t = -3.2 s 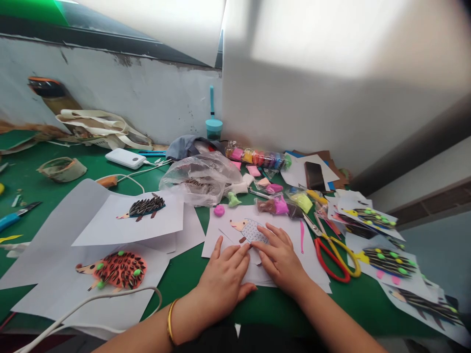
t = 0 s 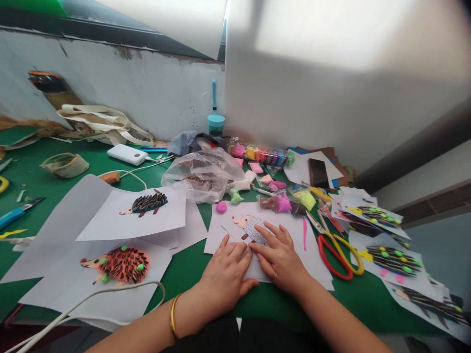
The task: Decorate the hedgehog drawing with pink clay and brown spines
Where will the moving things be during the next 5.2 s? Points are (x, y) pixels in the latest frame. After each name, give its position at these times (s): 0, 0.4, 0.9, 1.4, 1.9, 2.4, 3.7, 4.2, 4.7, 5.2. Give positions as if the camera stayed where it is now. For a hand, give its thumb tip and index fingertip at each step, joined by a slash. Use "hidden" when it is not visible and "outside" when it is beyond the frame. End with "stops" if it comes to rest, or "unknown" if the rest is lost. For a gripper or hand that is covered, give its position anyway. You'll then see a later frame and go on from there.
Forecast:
left hand: (255, 280)/(254, 253) (255, 282)/(253, 253) (257, 282)/(254, 253) (258, 283)/(256, 254) (258, 283)/(256, 253) (258, 284)/(256, 252) (256, 286)/(254, 255) (257, 289)/(257, 265) (253, 281)/(250, 271) (262, 301)/(264, 265)
right hand: (261, 254)/(250, 247) (262, 252)/(250, 244) (265, 249)/(253, 242) (266, 248)/(254, 241) (265, 247)/(253, 240) (266, 247)/(253, 241) (271, 243)/(268, 224) (267, 244)/(270, 220) (269, 250)/(263, 224) (267, 253)/(258, 249)

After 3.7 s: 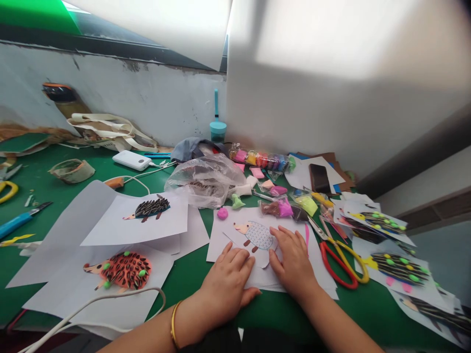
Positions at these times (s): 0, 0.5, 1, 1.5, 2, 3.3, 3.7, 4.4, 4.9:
left hand: (259, 294)/(256, 261) (259, 297)/(260, 272) (255, 288)/(253, 278) (265, 310)/(266, 272) stops
right hand: (273, 250)/(270, 230) (270, 250)/(272, 225) (271, 257)/(264, 230) (269, 259)/(260, 255) (269, 258)/(261, 253) (270, 260)/(260, 255) (269, 261)/(258, 254) (271, 260)/(263, 260) (271, 260)/(263, 260)

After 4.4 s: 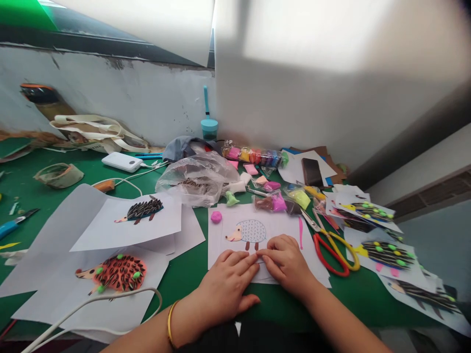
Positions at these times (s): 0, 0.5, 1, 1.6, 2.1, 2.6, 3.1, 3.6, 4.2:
right hand: (266, 255)/(258, 255) (265, 254)/(258, 255) (264, 256)/(255, 254) (264, 256)/(253, 251) (264, 253)/(253, 244) (265, 250)/(255, 243) (264, 252)/(253, 245) (261, 251)/(250, 244) (294, 229)/(297, 218)

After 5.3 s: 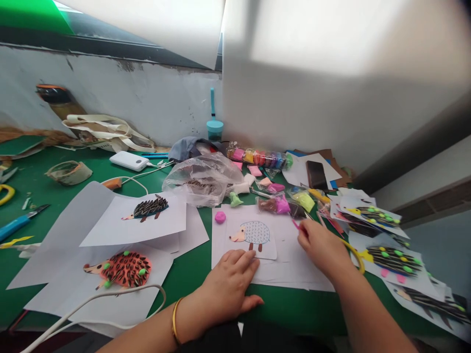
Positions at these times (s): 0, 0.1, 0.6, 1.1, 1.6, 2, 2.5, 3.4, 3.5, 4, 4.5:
pink plastic sculpting tool: (297, 226) (276, 232) (257, 242) (255, 243) (254, 244) (262, 238) (263, 244) (272, 240) (274, 241) (294, 237) (294, 237)
left hand: (261, 307)/(259, 264) (261, 307)/(259, 263) (260, 308)/(259, 263) (260, 309)/(259, 263) (259, 308)/(259, 263) (259, 307)/(259, 264) (263, 305)/(261, 265) (261, 305)/(261, 264) (261, 305)/(260, 264) (261, 305)/(261, 263) (257, 290)/(258, 269)
right hand: (301, 231)/(301, 235) (282, 234)/(279, 237) (265, 244)/(256, 244) (264, 244)/(256, 246) (262, 243)/(255, 244) (270, 240)/(260, 238) (272, 244)/(264, 244) (279, 243)/(272, 240) (283, 244)/(276, 240) (272, 257)/(262, 251) (263, 258)/(251, 249)

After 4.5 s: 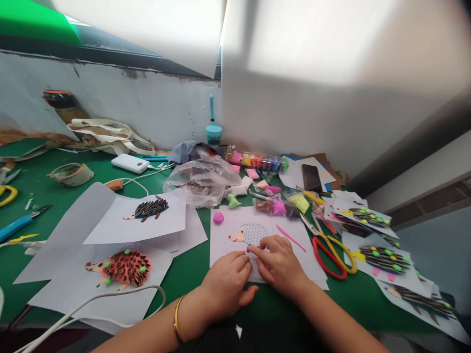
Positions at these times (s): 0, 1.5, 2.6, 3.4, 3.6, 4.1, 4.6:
bag of pink clay: (278, 208) (278, 208) (278, 208) (278, 208) (280, 202) (260, 212) (260, 217)
bag of black clay: (292, 212) (292, 212) (291, 208) (296, 209) (298, 209) (303, 210) (303, 210)
left hand: (253, 287)/(255, 267) (251, 278)/(252, 265) (253, 223)/(252, 209) (256, 227)/(257, 220) (255, 225)/(256, 220) (255, 213)/(251, 216) (255, 215)/(253, 220)
right hand: (260, 257)/(248, 248) (271, 240)/(266, 232) (289, 209)/(292, 200) (283, 204)/(287, 198) (279, 203)/(284, 191) (262, 219)/(258, 205) (260, 219)/(258, 219)

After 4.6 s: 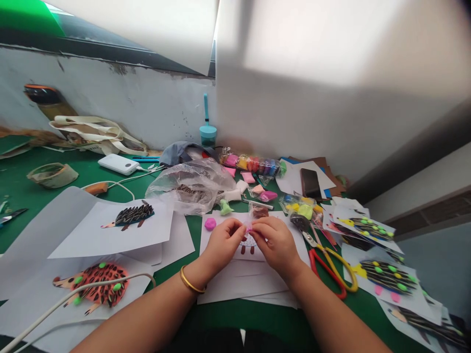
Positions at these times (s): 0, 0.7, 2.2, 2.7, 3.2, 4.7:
right hand: (253, 231)/(250, 231) (246, 237)/(244, 225) (248, 235)/(248, 218) (252, 228)/(246, 221) (245, 237)/(245, 239) (248, 235)/(245, 226)

